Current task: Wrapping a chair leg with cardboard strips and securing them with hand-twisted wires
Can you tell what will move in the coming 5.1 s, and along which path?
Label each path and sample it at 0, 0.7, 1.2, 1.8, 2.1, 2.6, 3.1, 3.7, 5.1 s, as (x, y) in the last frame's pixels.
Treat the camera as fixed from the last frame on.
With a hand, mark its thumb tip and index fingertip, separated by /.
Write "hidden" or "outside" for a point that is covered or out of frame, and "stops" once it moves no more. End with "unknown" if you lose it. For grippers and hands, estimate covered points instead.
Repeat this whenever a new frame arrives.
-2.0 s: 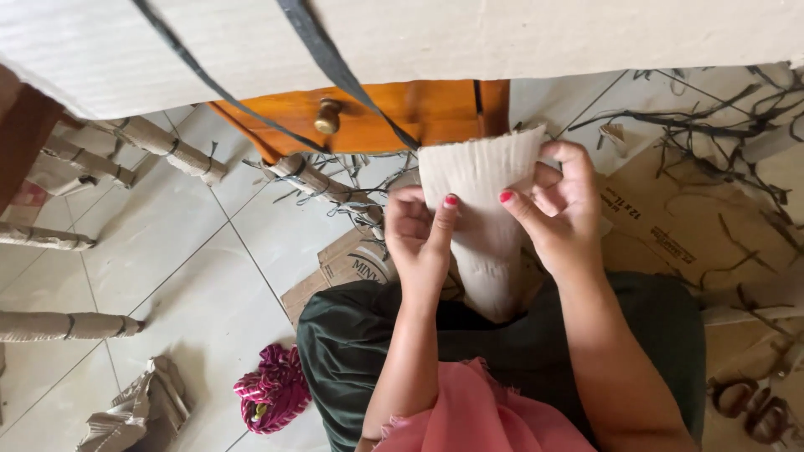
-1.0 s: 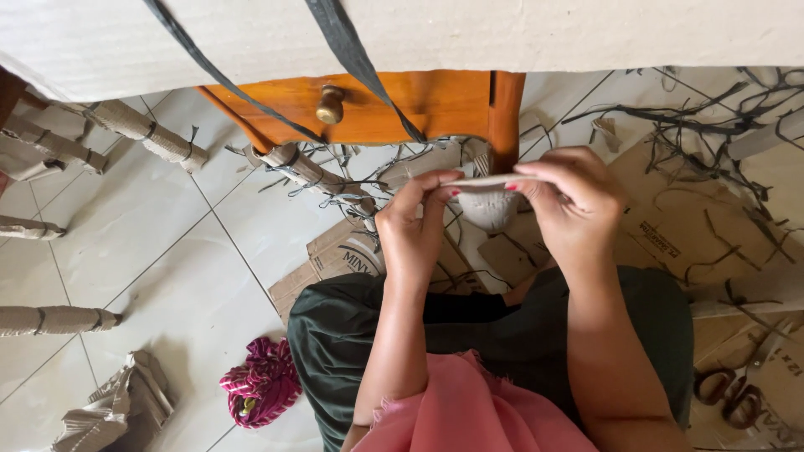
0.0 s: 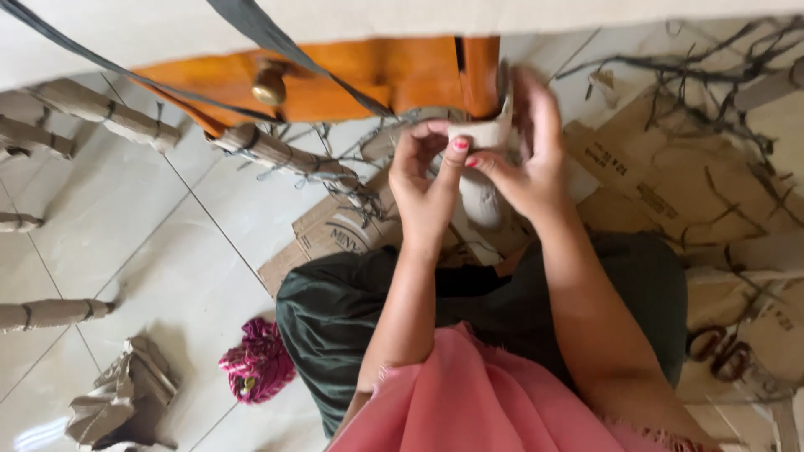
beige corrugated cardboard sheet: (482, 151) (510, 183) (487, 156) (472, 145) (446, 153) (390, 183) (397, 185) (424, 181) (403, 224)
left hand: (461, 140)/(447, 129) (502, 198)/(482, 158) (455, 151)/(470, 173) (449, 146)/(439, 124) (447, 170)/(402, 141) (390, 198)/(345, 178) (427, 182)/(375, 152) (429, 201)/(390, 176) (361, 178)/(388, 146)
right hand: (468, 155)/(519, 66) (544, 168)/(557, 142) (515, 122)/(521, 91) (458, 142)/(483, 107) (436, 163)/(447, 121) (379, 192)/(397, 165) (395, 193)/(396, 162) (392, 258)/(394, 260) (536, 161)/(589, 128)

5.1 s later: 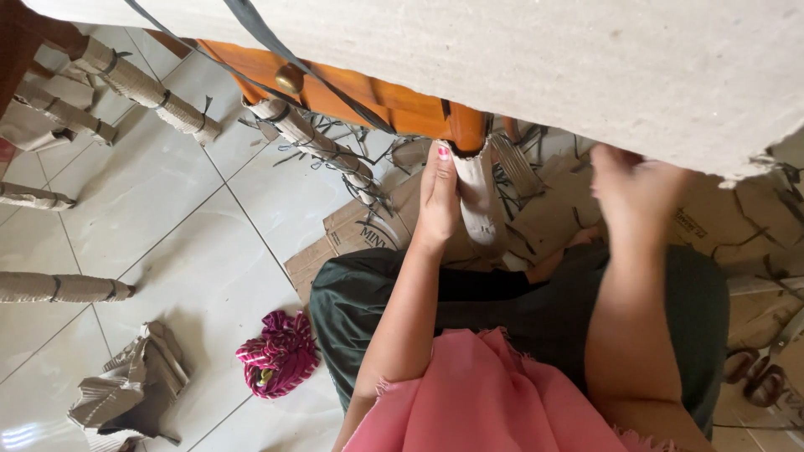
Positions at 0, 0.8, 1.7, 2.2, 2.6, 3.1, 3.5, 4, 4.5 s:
beige corrugated cardboard sheet: (477, 198) (475, 195) (475, 176) (473, 170) (471, 174) (476, 163) (480, 190) (483, 216) (482, 217)
dark grey tie strip: hidden (497, 171) (473, 185) (472, 185) (467, 183) (474, 181) (473, 176) (496, 176) (494, 180)
left hand: (446, 149)/(469, 125) (448, 146)/(445, 109) (453, 155)/(456, 185) (453, 153)/(445, 162) (452, 149)/(445, 152) (483, 182)/(495, 182) (484, 174)/(499, 164) (491, 181)/(506, 185) (472, 184)/(497, 187)
right hand: (601, 152)/(653, 125) (509, 178)/(499, 161) (501, 171)/(491, 153) (489, 176)/(490, 152) (471, 158)/(484, 141) (496, 151)/(482, 136) (515, 170)/(512, 167) (528, 222)/(515, 210) (514, 165)/(505, 174)

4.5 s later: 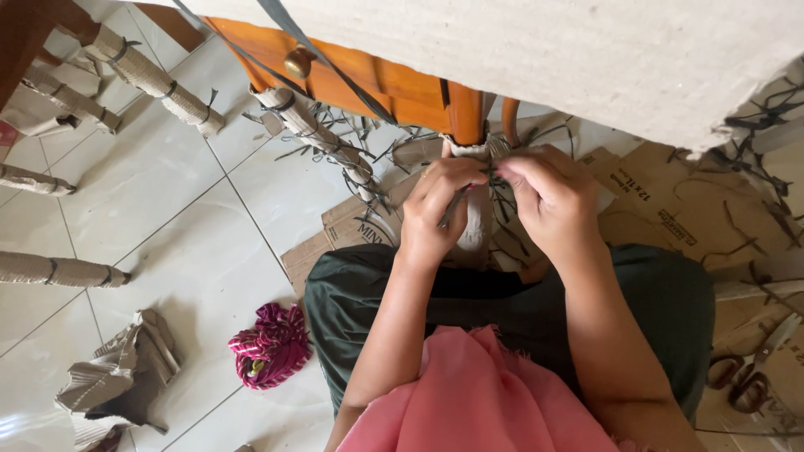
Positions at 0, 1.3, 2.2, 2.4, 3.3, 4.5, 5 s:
dark grey tie strip: (487, 172) (484, 176) (468, 162) (465, 161) (477, 186) (466, 156) (459, 162)
left hand: (466, 175)/(490, 178) (478, 189)/(492, 196) (414, 151)/(414, 152) (414, 159)/(420, 149) (482, 176)/(481, 173) (460, 166)/(417, 123) (462, 171)/(424, 153)
right hand: (507, 159)/(499, 168) (507, 182)/(504, 170) (517, 142)/(515, 155) (510, 142)/(510, 154) (507, 169)/(497, 181) (481, 145)/(485, 143) (484, 156)/(476, 164)

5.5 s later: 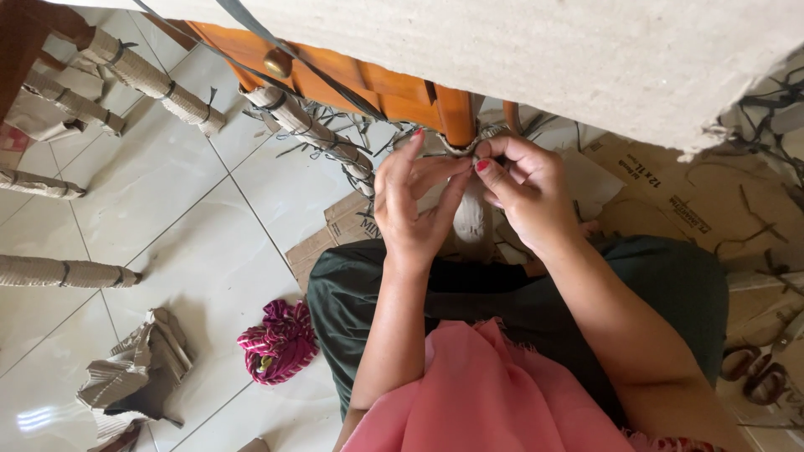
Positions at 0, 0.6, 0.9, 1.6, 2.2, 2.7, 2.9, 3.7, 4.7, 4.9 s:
dark grey tie strip: hidden hidden hidden hidden hidden hidden hidden (520, 188) (501, 191) (516, 179)
left hand: (465, 165)/(423, 135) (447, 190)/(421, 192) (434, 179)/(412, 184) (448, 172)/(427, 184) (444, 178)/(417, 176) (450, 226)/(447, 215) (455, 234)/(454, 222) (458, 233)/(457, 218) (441, 167)/(446, 146) (437, 171)/(450, 161)
right hand: (479, 165)/(477, 168) (478, 151)/(471, 161) (494, 132)/(496, 144) (492, 149)/(494, 165) (504, 134)/(511, 130) (503, 216)/(514, 210) (498, 203)/(500, 182) (521, 161)/(524, 159) (509, 185)/(507, 189) (527, 170)/(521, 167)

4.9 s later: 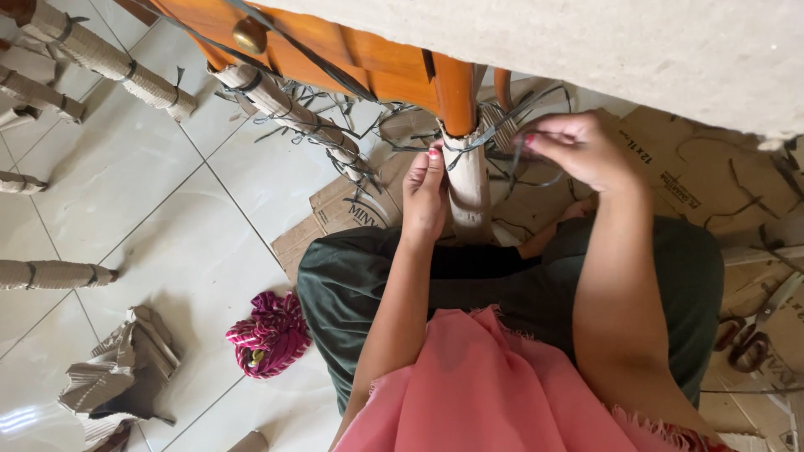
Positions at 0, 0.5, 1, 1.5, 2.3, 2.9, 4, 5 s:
beige corrugated cardboard sheet: (469, 183) (469, 183) (469, 183) (470, 172) (468, 174) (467, 174) (468, 167) (468, 167)
dark grey tie strip: (518, 157) (494, 166) (492, 171) (502, 157) (499, 166) (493, 180) (438, 185) (485, 193)
left hand: (433, 150)/(447, 139) (436, 156)/(442, 144) (432, 152)/(448, 147) (423, 122)/(442, 120) (450, 118)/(467, 114) (447, 119)/(462, 113) (413, 192)/(431, 205) (480, 205)/(501, 198)
right hand: (530, 146)/(523, 144) (470, 180)/(470, 167) (479, 189)/(479, 168) (464, 182)/(485, 159) (456, 180)/(478, 174) (461, 177)/(473, 157) (466, 179)/(474, 166) (500, 204)/(491, 196)

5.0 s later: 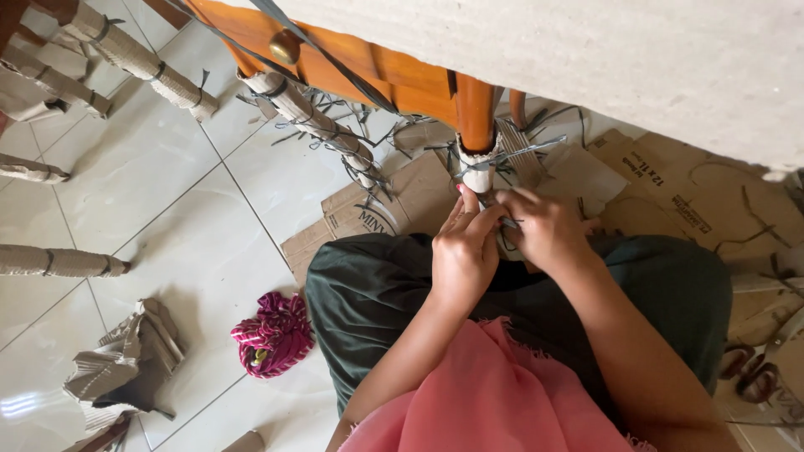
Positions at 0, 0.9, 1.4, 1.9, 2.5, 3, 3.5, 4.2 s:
dark grey tie strip: (492, 207) (481, 195) (486, 207) (487, 204) (448, 197) (448, 191) (446, 199) (463, 200)
left hand: (488, 218)/(508, 213) (482, 243)/(503, 235) (465, 197)/(476, 200) (470, 195)/(480, 200) (478, 196)/(480, 198) (475, 194)/(475, 201) (467, 186)/(454, 187) (466, 210)/(446, 169)
right hand: (507, 218)/(499, 210) (466, 251)/(475, 212) (480, 202)/(496, 233) (465, 224)/(485, 243) (482, 202)/(475, 194) (485, 198)/(480, 206) (485, 202)/(472, 211) (477, 196)/(477, 207)

